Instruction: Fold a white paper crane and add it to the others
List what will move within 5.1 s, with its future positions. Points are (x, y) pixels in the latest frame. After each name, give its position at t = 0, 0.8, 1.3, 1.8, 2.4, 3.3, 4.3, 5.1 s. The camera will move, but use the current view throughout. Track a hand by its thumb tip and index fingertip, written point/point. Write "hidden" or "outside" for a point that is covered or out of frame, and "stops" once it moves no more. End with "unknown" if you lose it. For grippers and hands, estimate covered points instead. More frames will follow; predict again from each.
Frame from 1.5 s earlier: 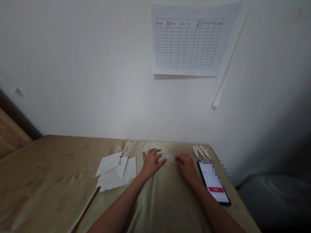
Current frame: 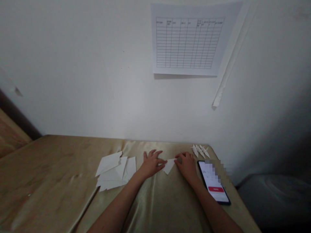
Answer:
right hand: (177, 160)/(177, 158) (177, 159)/(178, 156) (177, 160)/(177, 157) (177, 160)/(177, 158) (178, 165)/(173, 159) (175, 163)/(172, 164) (175, 162)/(175, 163) (174, 161)/(174, 162)

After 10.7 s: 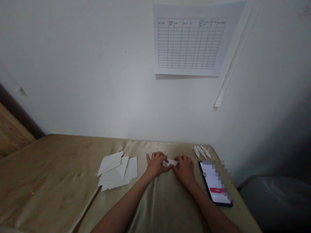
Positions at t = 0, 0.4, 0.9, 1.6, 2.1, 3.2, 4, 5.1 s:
right hand: (173, 165)/(175, 160) (176, 163)/(176, 161) (181, 160)/(178, 160) (181, 162)/(178, 160) (176, 166)/(175, 161) (176, 164)/(175, 161) (182, 162)/(176, 161) (171, 169)/(175, 161)

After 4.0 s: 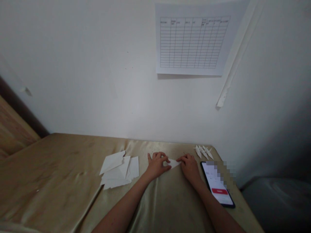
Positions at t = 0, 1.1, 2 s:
right hand: (183, 162)/(177, 161) (173, 169)/(176, 161) (182, 163)/(176, 161)

